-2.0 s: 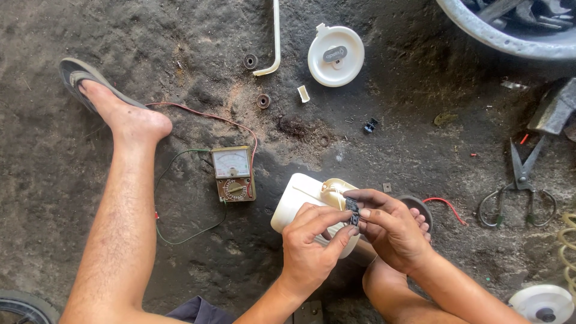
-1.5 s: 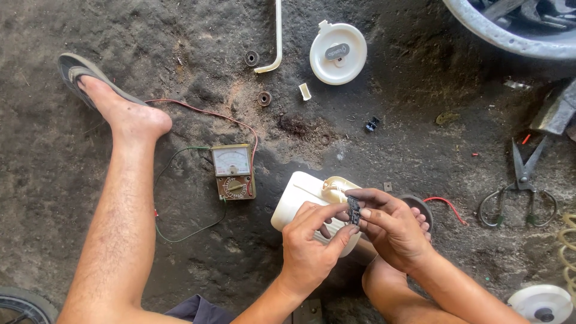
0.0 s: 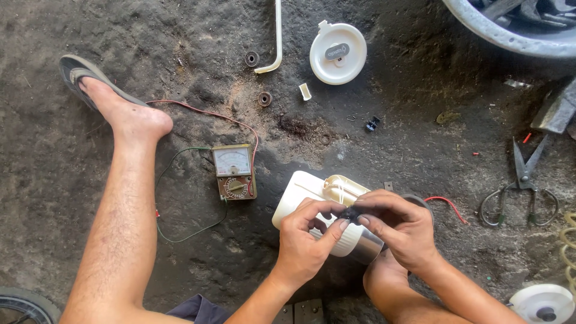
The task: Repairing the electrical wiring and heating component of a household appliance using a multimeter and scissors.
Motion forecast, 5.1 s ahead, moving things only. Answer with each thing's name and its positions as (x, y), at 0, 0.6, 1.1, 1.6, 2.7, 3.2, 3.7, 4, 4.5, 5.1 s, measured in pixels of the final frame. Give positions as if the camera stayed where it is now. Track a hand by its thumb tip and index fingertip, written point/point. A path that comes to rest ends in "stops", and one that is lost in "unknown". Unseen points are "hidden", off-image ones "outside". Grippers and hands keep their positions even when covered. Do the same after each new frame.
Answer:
small black thermostat switch: (349, 215) (350, 224) (352, 225) (349, 229) (348, 227) (348, 225) (347, 220) stops
left hand: (345, 222)/(342, 208) (336, 223)/(340, 204) (335, 223)/(338, 215) (339, 228)/(335, 219) (337, 228)/(343, 223) (342, 230)/(339, 209) (343, 229)/(336, 212) (341, 228)/(337, 209) (340, 227)/(335, 199) (341, 226)/(334, 193)
right hand: (362, 222)/(359, 204) (359, 236)/(358, 215) (357, 241)/(363, 222) (353, 242)/(366, 230) (351, 238)/(363, 227) (354, 236)/(364, 220) (358, 234)/(362, 211) (357, 223)/(355, 218) (354, 224)/(354, 214) (353, 225)/(350, 212)

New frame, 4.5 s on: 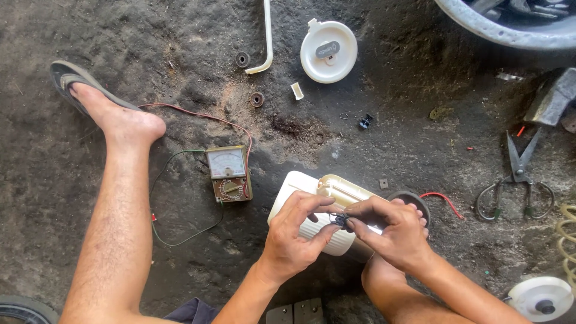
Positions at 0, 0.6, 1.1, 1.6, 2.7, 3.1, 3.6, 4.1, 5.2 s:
small black thermostat switch: (341, 221) (341, 218) (343, 221) (342, 222) (340, 224) (338, 221) (336, 218) (338, 219) (317, 209)
left hand: (336, 227)/(330, 199) (338, 227)/(329, 194) (338, 227)/(329, 195) (336, 227)/(329, 197) (333, 224)/(338, 205) (331, 220)/(336, 195) (327, 220)/(325, 179) (329, 221)/(319, 180) (310, 215)/(295, 171)
right hand: (351, 223)/(351, 214) (350, 224)/(348, 212) (352, 224)/(347, 214) (353, 228)/(350, 217) (346, 241)/(353, 222) (344, 234)/(351, 216) (338, 233)/(348, 217) (348, 240)/(350, 218) (328, 228)/(330, 207)

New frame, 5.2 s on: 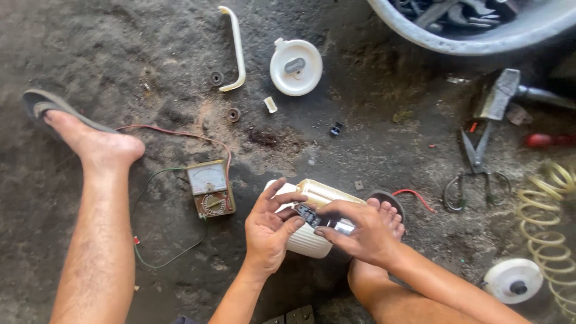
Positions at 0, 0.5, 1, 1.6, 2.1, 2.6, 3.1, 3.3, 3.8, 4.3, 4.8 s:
metal scissors with loop handles: (476, 166) (493, 170) (493, 166) (393, 237) (356, 280) (357, 282) (355, 279) (355, 278) (354, 277) stops
left hand: (302, 220)/(285, 181) (309, 222)/(304, 197) (303, 220)/(303, 198) (304, 220)/(305, 197) (304, 219)/(309, 194) (308, 221)/(312, 197) (305, 220)/(310, 199) (306, 220)/(309, 200) (305, 218)/(308, 199) (305, 219)/(309, 193) (303, 215)/(306, 194)
right hand: (319, 233)/(320, 212) (474, 177)/(505, 165) (484, 171)/(506, 157) (396, 209)/(391, 192) (336, 238)/(330, 228) (332, 234)/(323, 224) (335, 236)/(329, 228) (335, 236)/(329, 227) (335, 235)/(329, 226) (332, 236)/(325, 223) (330, 236)/(328, 222)

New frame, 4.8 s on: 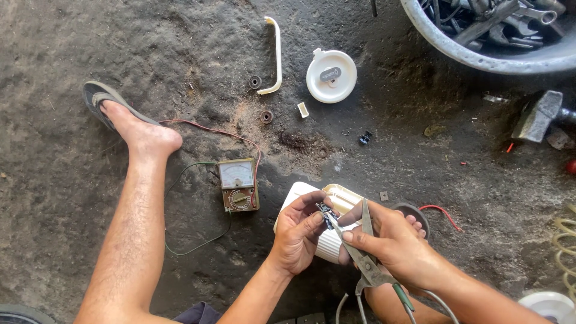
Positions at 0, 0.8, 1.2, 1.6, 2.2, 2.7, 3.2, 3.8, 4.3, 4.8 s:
small black thermostat switch: (328, 216) (326, 216) (329, 218) (337, 217) (345, 223) (345, 221) (343, 220) (342, 219) (331, 217) (331, 222)
metal scissors with loop handles: (372, 268) (380, 264) (377, 263) (385, 245) (390, 249) (390, 249) (387, 250) (386, 248) (378, 239) (375, 242)
left hand: (319, 214)/(322, 194) (318, 214)/(321, 190) (320, 218)/(320, 187) (331, 223)/(324, 189) (336, 229)/(329, 193) (337, 227)/(328, 191) (336, 226)/(324, 186) (335, 224)/(324, 187) (322, 216)/(324, 193) (325, 218)/(330, 192)
right hand: (345, 236)/(343, 223) (346, 227)/(341, 225) (354, 227)/(343, 203) (366, 232)/(355, 214) (359, 229)/(352, 224) (355, 230)/(350, 226) (353, 229)/(348, 228) (352, 229)/(345, 221) (344, 233)/(348, 210) (342, 233)/(343, 221)

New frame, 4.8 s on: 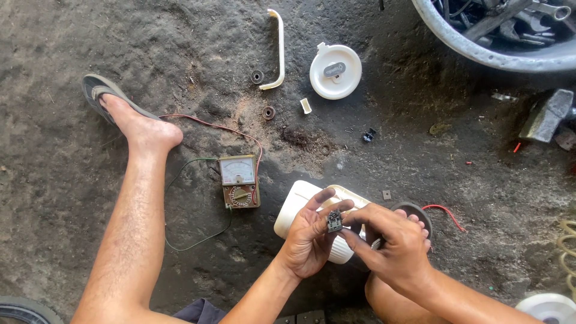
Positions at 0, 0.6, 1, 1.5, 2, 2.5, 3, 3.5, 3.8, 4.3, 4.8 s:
small black thermostat switch: (334, 221) (335, 218) (332, 217) (330, 220) (330, 217) (331, 218) (336, 217) (341, 215) (342, 218) (340, 224) (343, 229)
metal scissors with loop handles: (379, 243) (379, 242) (377, 243) (378, 244) (376, 242) (376, 241) (376, 241) (385, 231) (384, 230) (381, 237) (381, 242)
left hand: (328, 217)/(333, 189) (326, 212)/(330, 185) (323, 213)/(328, 181) (320, 213)/(325, 177) (322, 211)/(331, 182) (323, 215)/(323, 183) (325, 221)/(321, 181) (327, 215)/(327, 190) (332, 224)/(334, 206) (335, 231)/(332, 217) (342, 236)/(338, 224)
right hand: (345, 232)/(346, 220) (346, 231)/(349, 218) (344, 232)/(348, 220) (343, 237)/(344, 214) (342, 230)/(345, 215) (338, 235)/(342, 212) (340, 232)/(343, 206) (352, 224)/(348, 200) (354, 229)/(342, 205) (350, 227)/(342, 219) (358, 227)/(351, 223)

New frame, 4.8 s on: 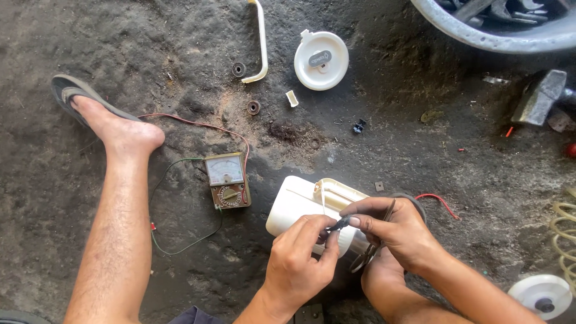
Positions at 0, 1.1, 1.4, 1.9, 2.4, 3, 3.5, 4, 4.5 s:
small black thermostat switch: (337, 225) (337, 221) (342, 216) (339, 218) (336, 220) (324, 218) (320, 214) stops
metal scissors with loop handles: (376, 236) (372, 235) (372, 235) (368, 233) (371, 232) (393, 220) (369, 231) (362, 234) (363, 235)
left hand: (336, 234)/(331, 222) (336, 232)/(333, 218) (341, 231)/(336, 212) (347, 233)/(341, 201) (346, 232)/(329, 209) (329, 230)/(320, 204) (326, 226)/(319, 201) (326, 228)/(314, 202) (328, 229)/(317, 206)
right hand: (352, 221)/(346, 217) (348, 216)/(340, 214) (351, 210)/(342, 210) (344, 209)/(335, 211) (345, 212)/(337, 211) (400, 160)/(372, 173) (363, 214)/(345, 205) (348, 235)/(355, 232) (345, 232)/(354, 227)

